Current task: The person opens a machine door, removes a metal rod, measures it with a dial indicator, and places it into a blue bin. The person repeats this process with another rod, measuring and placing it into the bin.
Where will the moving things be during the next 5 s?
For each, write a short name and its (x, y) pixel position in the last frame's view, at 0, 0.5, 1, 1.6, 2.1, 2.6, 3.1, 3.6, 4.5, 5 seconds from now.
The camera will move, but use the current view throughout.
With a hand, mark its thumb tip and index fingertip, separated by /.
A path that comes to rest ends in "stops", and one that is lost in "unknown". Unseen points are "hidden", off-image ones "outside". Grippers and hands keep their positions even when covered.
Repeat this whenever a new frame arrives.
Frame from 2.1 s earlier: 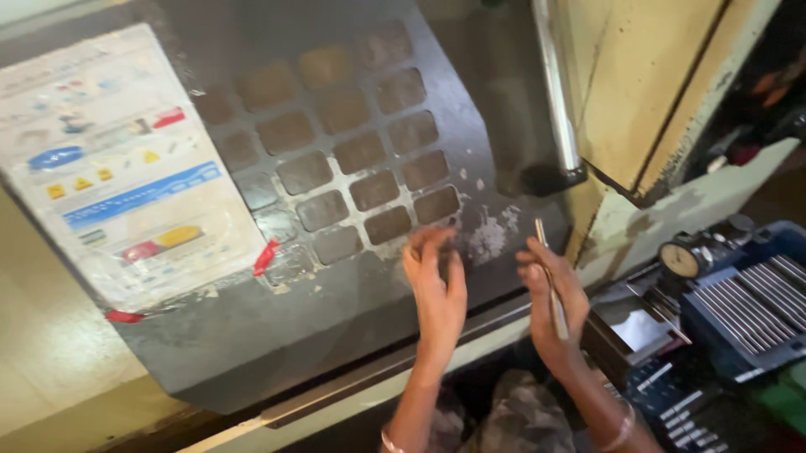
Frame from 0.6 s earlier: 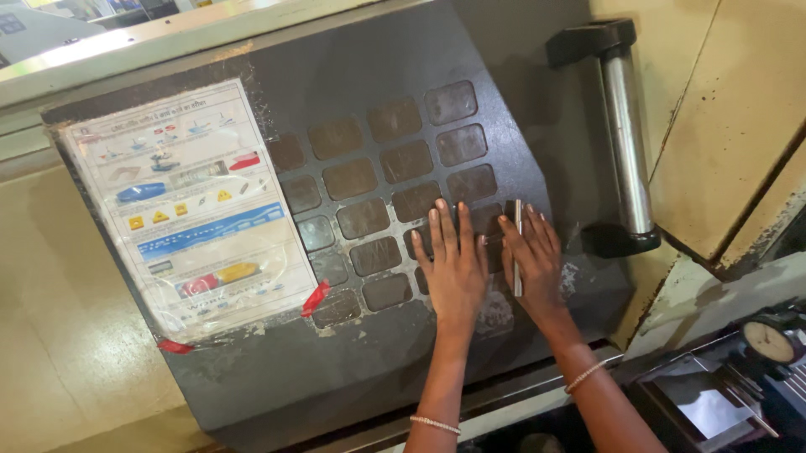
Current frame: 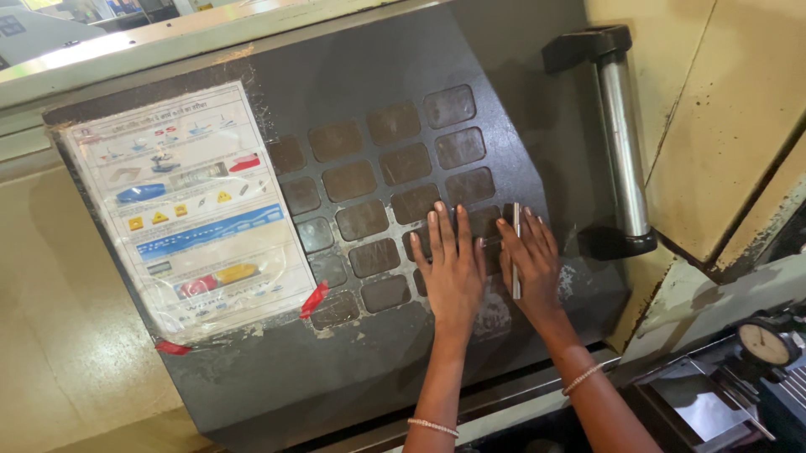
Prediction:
shiny metal rod: (516, 250) (517, 251) (519, 252) (520, 251) (520, 252) (555, 258) (646, 224) (653, 224) (651, 227) (644, 240)
left hand: (478, 241)/(457, 208) (479, 240)/(459, 208) (481, 241)/(460, 209) (481, 241)/(461, 209) (482, 243)/(462, 209) (483, 239)/(463, 207) (482, 239)/(463, 206) (484, 239)/(464, 207) (483, 242)/(465, 206) (576, 219)/(554, 186)
right hand: (506, 244)/(503, 219) (508, 245)/(504, 220) (509, 245)/(504, 221) (510, 244)/(506, 220) (510, 244)/(506, 221) (544, 238)/(548, 217) (634, 205)/(652, 181) (640, 204)/(655, 181) (642, 208)/(653, 185) (629, 223)/(640, 201)

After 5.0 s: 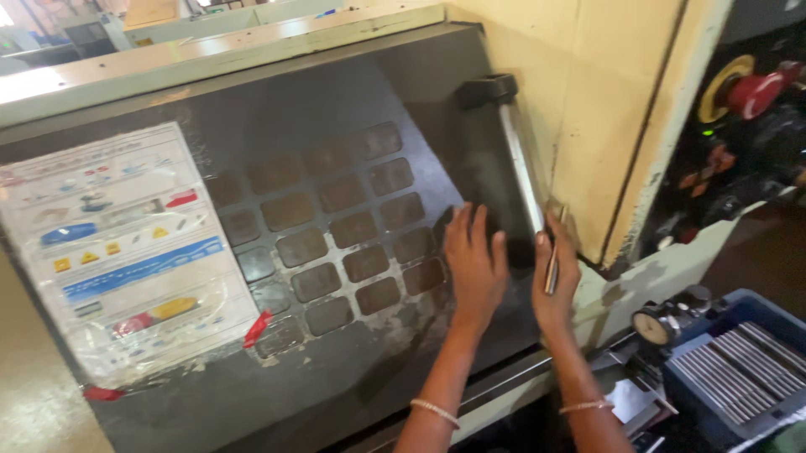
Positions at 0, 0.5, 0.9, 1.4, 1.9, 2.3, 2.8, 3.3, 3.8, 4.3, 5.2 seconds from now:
grey sliding machine door: (300, 247) (300, 247) (303, 247) (301, 246) (270, 256) (232, 270) (212, 284) (209, 292) (212, 294) (209, 296) (199, 305)
shiny metal rod: (555, 252) (605, 376) (601, 386) (617, 369) (645, 328) (637, 278) (543, 238) (481, 221) (483, 222) (471, 217) (464, 218)
shiny metal rod: hidden hidden hidden hidden hidden hidden (446, 223) (446, 223) (473, 215) (457, 222) (474, 221)
left hand: (499, 237)/(478, 208) (551, 193)/(543, 202) (550, 191)/(543, 200) (539, 195)/(534, 205) (502, 210)/(496, 220) (470, 220)/(454, 224) (448, 202)/(426, 218) (446, 209)/(421, 229) (450, 210)/(422, 230) (449, 212)/(419, 231) (444, 219)/(414, 241)
right hand: (542, 237)/(550, 218) (597, 361)/(593, 354) (606, 369)/(580, 369) (604, 357)/(584, 359) (615, 329)/(597, 333) (595, 288)/(580, 298) (497, 231)/(489, 248) (449, 210)/(448, 229) (472, 192)/(454, 202) (437, 217)/(437, 222) (448, 229)/(449, 227)

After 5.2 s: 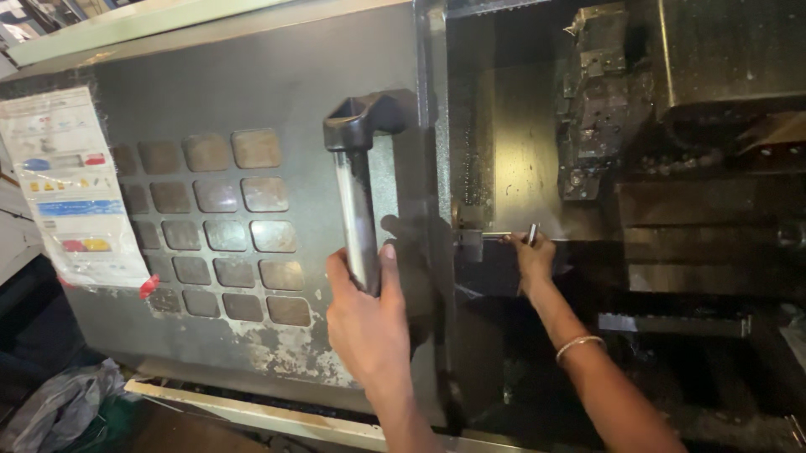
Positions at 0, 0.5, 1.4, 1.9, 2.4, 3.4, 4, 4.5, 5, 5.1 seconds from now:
grey sliding machine door: (183, 234) (184, 232) (197, 221) (205, 214) (319, 214) (582, 217) (569, 216) stops
shiny metal rod: (531, 238) (530, 236) (562, 308) (648, 438) outside outside outside outside outside outside
left hand: (387, 248)/(354, 257) (391, 245)/(360, 253) (402, 274)/(395, 271) (418, 267)/(407, 275) (642, 271)/(620, 272) outside outside outside outside outside
right hand: (506, 232)/(509, 229) (504, 227)/(511, 225) (547, 259)/(552, 269) (629, 369)/(636, 379) (795, 439)/(795, 441) outside outside outside outside outside

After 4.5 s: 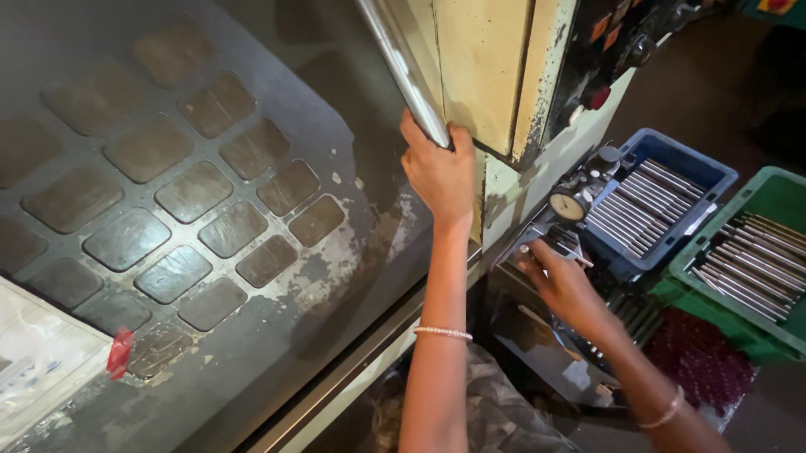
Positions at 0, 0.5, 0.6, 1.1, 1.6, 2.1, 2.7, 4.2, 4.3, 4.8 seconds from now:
shiny metal rod: (554, 255) (569, 256) (571, 256) (571, 257) (573, 249) stops
left hand: (453, 125)/(410, 104) (453, 124)/(416, 109) (454, 124)/(417, 110) stops
right hand: (524, 264)/(526, 254) (541, 262)/(542, 253) (542, 263)/(547, 256) (541, 273)/(543, 267) (546, 260)/(550, 252) (550, 252)/(551, 241) stops

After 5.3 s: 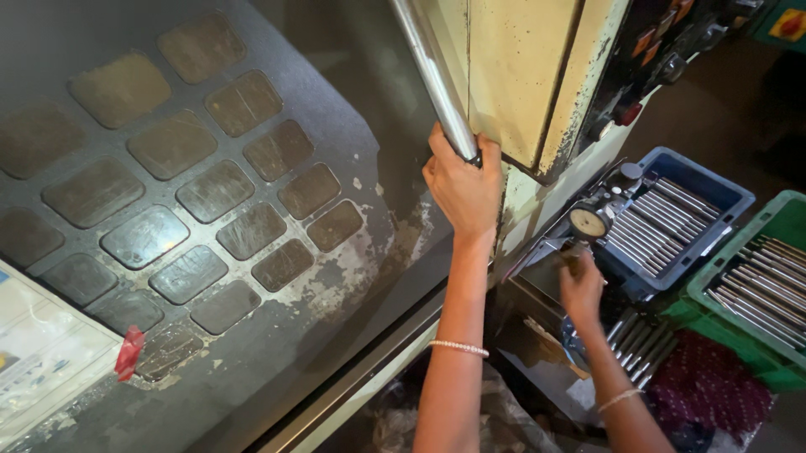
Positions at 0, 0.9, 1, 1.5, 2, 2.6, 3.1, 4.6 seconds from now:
shiny metal rod: (584, 264) (571, 275) (551, 293) (496, 350) (519, 321) (501, 343) (512, 375) (506, 384)
small brownish notched gauge block: hidden hidden (492, 287) (470, 335) (492, 334) (485, 346) (499, 375) (501, 379)
left hand: (482, 137)/(445, 120) (501, 286)/(477, 264) (496, 288)/(484, 273) (443, 312)/(460, 308) (472, 321)/(498, 326) (467, 328)/(488, 337) (493, 348)/(504, 364) (489, 347)/(487, 371)
right hand: (563, 262)/(565, 254) (562, 278)/(566, 264) (541, 299)/(545, 282) (490, 356)/(488, 341) (527, 321)/(514, 322) (502, 361)/(503, 337) (521, 375)/(521, 389) (485, 395)/(492, 407)

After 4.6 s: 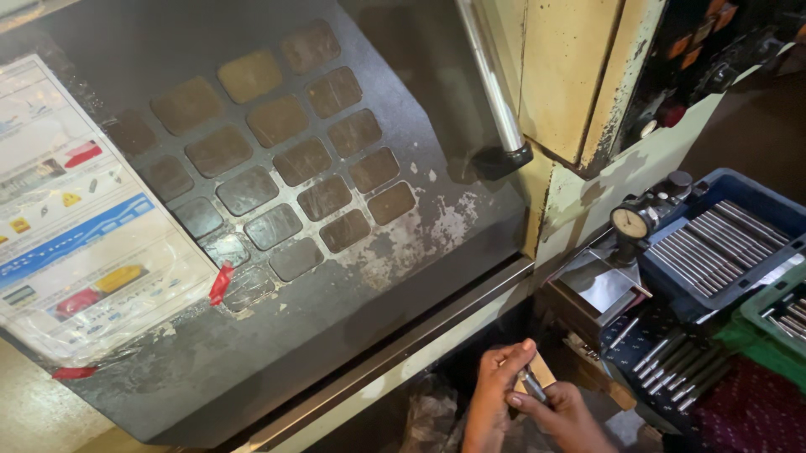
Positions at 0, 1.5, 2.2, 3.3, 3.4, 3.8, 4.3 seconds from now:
shiny metal rod: (540, 394) (546, 367) (568, 355) (537, 354) (538, 355) (543, 359) (549, 362)
small brownish notched gauge block: (535, 375) (500, 347) (525, 365) (521, 350) (521, 352) (528, 356) (532, 356)
left hand: (526, 343)/(521, 366) (473, 332)/(497, 332) (478, 337)/(498, 350) (502, 336)/(518, 348) (500, 336)/(520, 350) (511, 337)/(523, 361) (514, 334)/(527, 357)
right hand: (518, 401)/(524, 415) (524, 371)/(519, 374) (548, 356)/(541, 353) (550, 371)/(546, 347) (551, 372)/(547, 354) (557, 375)/(547, 362) (555, 376)/(550, 365)

